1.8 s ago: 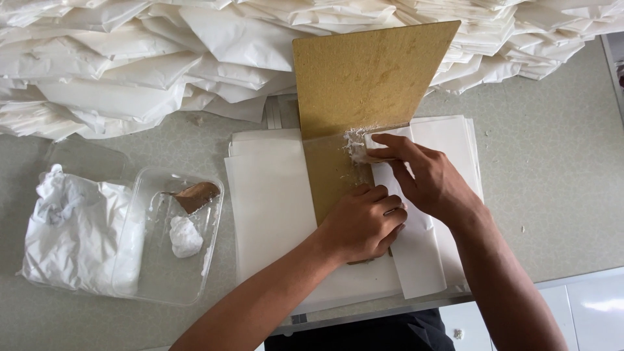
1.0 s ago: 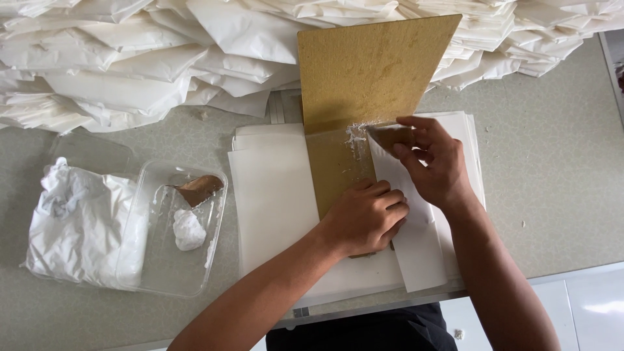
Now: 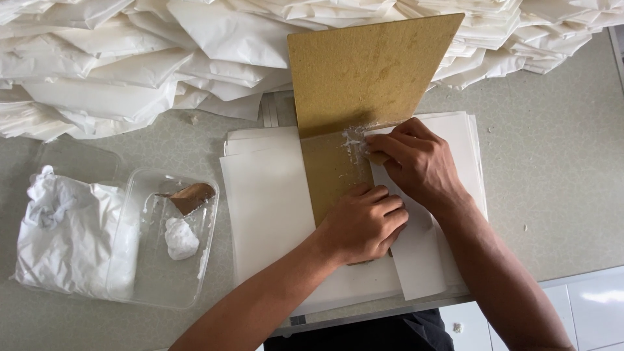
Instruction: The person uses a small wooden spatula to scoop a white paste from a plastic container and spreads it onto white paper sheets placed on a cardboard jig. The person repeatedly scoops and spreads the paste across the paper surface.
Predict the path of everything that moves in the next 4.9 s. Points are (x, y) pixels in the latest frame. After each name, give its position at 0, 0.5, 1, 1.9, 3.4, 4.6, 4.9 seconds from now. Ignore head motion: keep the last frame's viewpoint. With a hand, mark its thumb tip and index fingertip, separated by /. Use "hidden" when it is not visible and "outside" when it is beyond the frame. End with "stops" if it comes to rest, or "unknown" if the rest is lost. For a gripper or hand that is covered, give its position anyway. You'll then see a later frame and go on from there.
small brown spatula: (377, 154) (381, 150) (383, 159) (397, 139) (398, 161) (377, 193) (382, 173)
folded white paper sheet: (410, 217) (412, 215) (411, 216) (392, 208) stops
left hand: (399, 221)/(394, 222) (399, 222)/(397, 220) (400, 222)/(399, 219) (406, 216)/(399, 222) (328, 124)/(307, 104) (327, 124)/(306, 106) (327, 124)/(308, 109)
right hand: (386, 148)/(374, 149) (384, 146)/(372, 140) (386, 159)/(376, 151) (411, 153)/(408, 125) (401, 171)/(406, 142) (386, 197)/(371, 172) (376, 181)/(372, 162)

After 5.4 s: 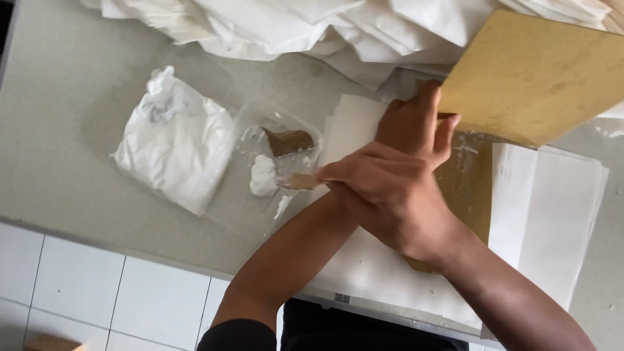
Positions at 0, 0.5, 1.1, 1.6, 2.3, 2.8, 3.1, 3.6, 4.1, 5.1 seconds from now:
small brown spatula: (299, 181) (248, 180) (486, 135) (580, 195) (545, 189) (553, 188) (549, 192) (544, 178) (511, 185) (522, 176)
folded white paper sheet: (509, 214) (509, 214) (509, 214) (522, 241) (484, 237) (486, 239) (488, 234) (487, 228) (480, 220) (486, 220)
left hand: (455, 119)/(438, 100) (452, 117)/(438, 105) (458, 122)/(440, 99) (456, 122)/(433, 96) (485, 179)/(476, 190) (486, 257)/(466, 241) (481, 254)/(474, 248) (474, 283)/(482, 264) (475, 283)/(479, 266) (498, 274)/(484, 265)
right hand: (330, 181)/(322, 175) (276, 174)/(248, 173) (504, 159)/(532, 127) (566, 205)/(590, 202) (540, 202)/(554, 197) (548, 201)/(560, 196) (540, 195)/(550, 193) (528, 180)/(543, 176) (513, 188)/(510, 189) (519, 184)/(529, 167)

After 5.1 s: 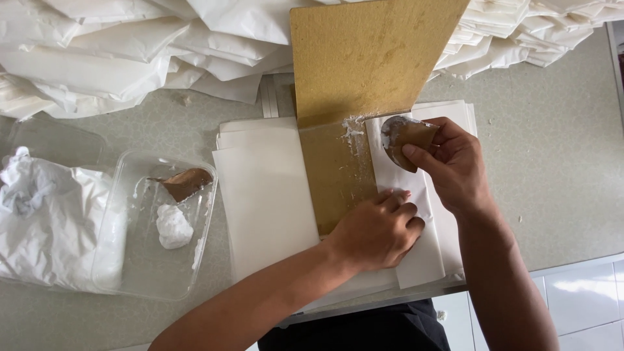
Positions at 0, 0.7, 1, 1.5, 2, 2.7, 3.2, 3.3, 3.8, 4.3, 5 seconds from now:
small brown spatula: (406, 139) (415, 145) (398, 155) (386, 158) (383, 140) (392, 164) (387, 162) (393, 162) (373, 187) (373, 192) (407, 159)
folded white paper sheet: (402, 185) (403, 192) (401, 193) (397, 195) (401, 194) (398, 194) (395, 197) (397, 198) (393, 152) (393, 153) (392, 200)
left hand: (417, 233)/(406, 228) (416, 274)/(431, 248) (415, 272)/(426, 248) (414, 270)/(422, 244) (415, 270)/(423, 243) (417, 270)/(422, 248) (415, 267)/(422, 249) (416, 264)/(422, 249) (413, 264)/(419, 248) (413, 262)/(409, 253) (417, 267)/(424, 246)
right hand: (406, 148)/(409, 130) (405, 144)/(409, 143) (400, 151)/(392, 146) (397, 150)/(380, 150) (390, 136)/(379, 128) (409, 164)/(386, 154) (384, 166)/(380, 160) (399, 168)/(400, 162) (384, 192)/(376, 186) (383, 196)/(373, 190) (413, 168)/(407, 162)

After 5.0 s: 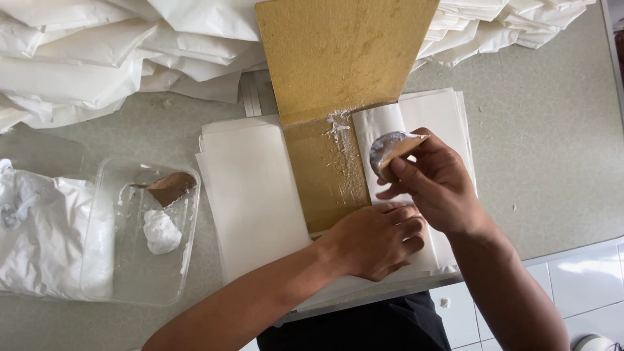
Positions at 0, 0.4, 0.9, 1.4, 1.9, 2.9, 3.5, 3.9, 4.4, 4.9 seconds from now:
small brown spatula: (393, 153) (414, 147) (406, 162) (401, 168) (380, 171) (380, 192) (402, 173) (278, 206) (140, 270) (121, 267)
folded white paper sheet: (384, 193) (392, 190) (397, 199) (396, 203) (397, 204) (399, 209) (392, 206) stops
left hand: (409, 261)/(416, 239) (412, 251)/(408, 239) (356, 126)/(364, 128) (371, 123)/(389, 117) (369, 122)/(384, 121) (360, 130)/(378, 126) (326, 110)/(311, 124) (252, 112)/(259, 90) (264, 106)/(251, 102) (268, 105)/(249, 95)
right hand: (399, 162)/(393, 156) (411, 156)/(418, 146) (399, 173)/(401, 168) (400, 181)/(394, 174) (401, 157)/(378, 160) (389, 180)/(374, 192) (398, 170)/(395, 176) (300, 207)/(290, 190) (154, 231)/(172, 254) (145, 252)/(124, 254)

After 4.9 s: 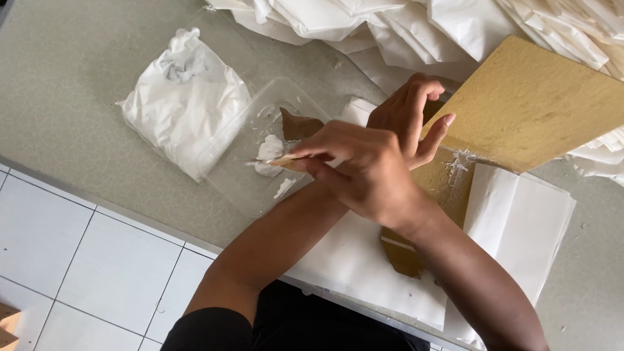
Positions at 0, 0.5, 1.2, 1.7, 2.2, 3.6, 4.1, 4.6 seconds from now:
small brown spatula: (281, 162) (429, 196) (484, 240) (455, 298) (543, 283) (538, 226) (483, 236) (497, 196)
folded white paper sheet: (486, 222) (486, 222) (486, 222) (486, 222) (486, 222) (473, 241) (469, 256) (473, 239)
left hand: (447, 113)/(438, 95) (444, 134)/(430, 109) (446, 135)/(430, 119) (441, 135)/(424, 123) (443, 136)/(421, 123) (429, 343)/(456, 296) outside/(450, 300) outside/(447, 300)
right hand: (300, 162)/(293, 154) (441, 204)/(450, 201) (486, 231)/(482, 233) (468, 295)/(452, 293) (519, 278)/(523, 282) (519, 228)/(528, 226) (477, 234)/(484, 232) (519, 194)/(498, 191)

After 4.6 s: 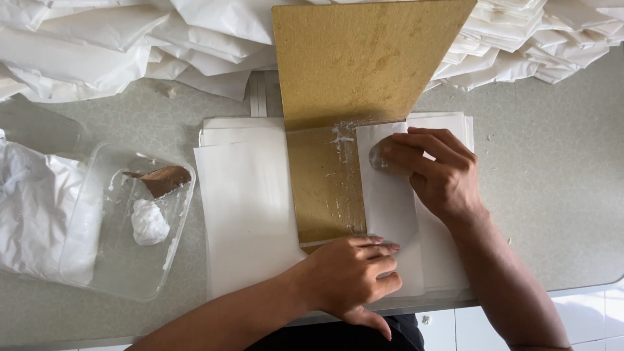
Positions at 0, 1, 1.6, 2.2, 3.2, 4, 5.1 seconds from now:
small brown spatula: (388, 158) (380, 178) (391, 180) (375, 247) (460, 170) (385, 214) (379, 213)
folded white paper sheet: (388, 207) (388, 211) (390, 216) (389, 204) (395, 223) (390, 241) (390, 251)
left hand: (390, 340)/(385, 278) (392, 296)/(388, 270) (397, 283)/(398, 280) (388, 304)/(402, 286) (392, 150)/(409, 150) (405, 150)/(408, 139) (397, 150)/(404, 145)
right hand: (406, 147)/(386, 154) (395, 171)/(377, 178) (391, 188)/(386, 176) (376, 254)/(373, 248) (468, 179)/(457, 176) (401, 212)/(379, 213) (394, 215)/(371, 207)

